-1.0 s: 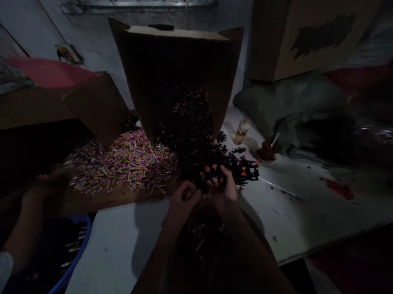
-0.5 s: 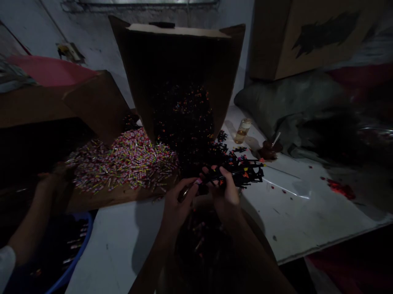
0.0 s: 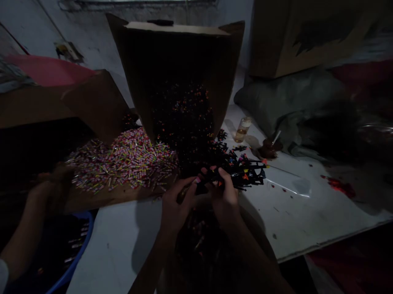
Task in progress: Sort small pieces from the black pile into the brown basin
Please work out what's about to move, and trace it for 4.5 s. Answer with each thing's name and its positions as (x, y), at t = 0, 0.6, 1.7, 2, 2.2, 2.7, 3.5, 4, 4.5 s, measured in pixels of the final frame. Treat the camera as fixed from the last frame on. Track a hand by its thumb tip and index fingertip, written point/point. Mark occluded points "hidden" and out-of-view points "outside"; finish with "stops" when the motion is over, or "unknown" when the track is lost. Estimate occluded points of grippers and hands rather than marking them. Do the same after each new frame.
bunch of black plastic pieces: (236, 176) (236, 178) (233, 182) (233, 187) (233, 188) (233, 190) (229, 185) (235, 184) (236, 185)
handful of small pink striped tubes: (184, 194) (184, 197) (194, 197) (179, 198) (183, 201) (184, 202) stops
left hand: (195, 184)/(198, 179) (195, 188)/(198, 182) (203, 192)/(202, 190) (183, 182)/(185, 203) (176, 180)/(184, 202) unknown
right hand: (219, 168)/(217, 169) (218, 170)/(216, 171) (219, 174)/(213, 172) (222, 180)/(221, 180) (220, 190)/(224, 187) (222, 198)/(223, 189) (214, 184)/(211, 181) (218, 183)/(214, 179) (218, 184)/(214, 181)

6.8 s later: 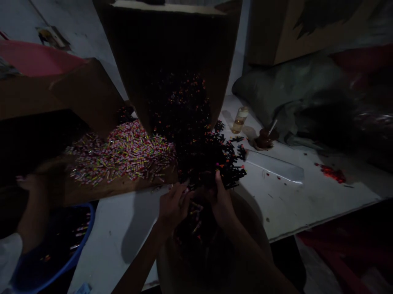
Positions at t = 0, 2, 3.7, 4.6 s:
bunch of black plastic pieces: (223, 176) (216, 180) (221, 178) (210, 186)
left hand: (192, 193)/(191, 193) (188, 178)/(189, 183) (189, 185)/(182, 194) (188, 180)/(186, 179)
right hand: (217, 171)/(211, 169) (207, 184)/(210, 202) (216, 181)/(214, 179) (194, 194)/(192, 188)

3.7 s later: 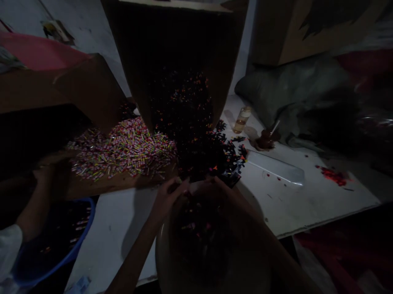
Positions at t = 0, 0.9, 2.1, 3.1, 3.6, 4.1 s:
bunch of black plastic pieces: (221, 176) (210, 184) (214, 185) (213, 184) (221, 178) (221, 178)
handful of small pink striped tubes: (176, 186) (184, 190) (182, 189) (172, 162) (182, 176) (189, 191)
left hand: (189, 183)/(182, 191) (189, 178)/(187, 176) (191, 180)/(187, 177) (191, 159)/(190, 165) (194, 178)/(189, 179) (197, 187)/(200, 183)
right hand: (217, 179)/(215, 178) (195, 191)/(192, 186) (196, 187)/(198, 183) (201, 194)/(199, 189) (204, 176)/(202, 175) (212, 170)/(209, 170)

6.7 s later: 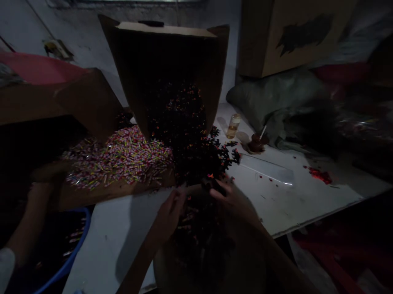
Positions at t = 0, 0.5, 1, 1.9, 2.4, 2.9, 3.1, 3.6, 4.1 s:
bunch of black plastic pieces: (215, 185) (216, 188) (218, 188) (215, 192) (210, 188) (203, 192) (214, 184) (207, 181) (205, 183)
handful of small pink striped tubes: hidden (176, 191) (179, 192) (181, 201) (173, 188) (181, 191) (183, 195) (179, 199) (179, 200)
left hand: (184, 194)/(184, 202) (188, 185)/(187, 185) (191, 188)/(190, 192) (194, 205)/(187, 200) (175, 196)/(176, 182) (186, 188)/(185, 184) (188, 191)/(190, 184) (188, 193)/(190, 192) (186, 192)/(189, 197)
right hand: (209, 192)/(210, 182) (203, 195)/(203, 189) (202, 196)/(206, 195) (202, 197)/(205, 198) (200, 189)/(195, 192) (190, 195)/(191, 193) (213, 169)/(211, 180) (211, 159)/(214, 179) (210, 161)/(213, 182)

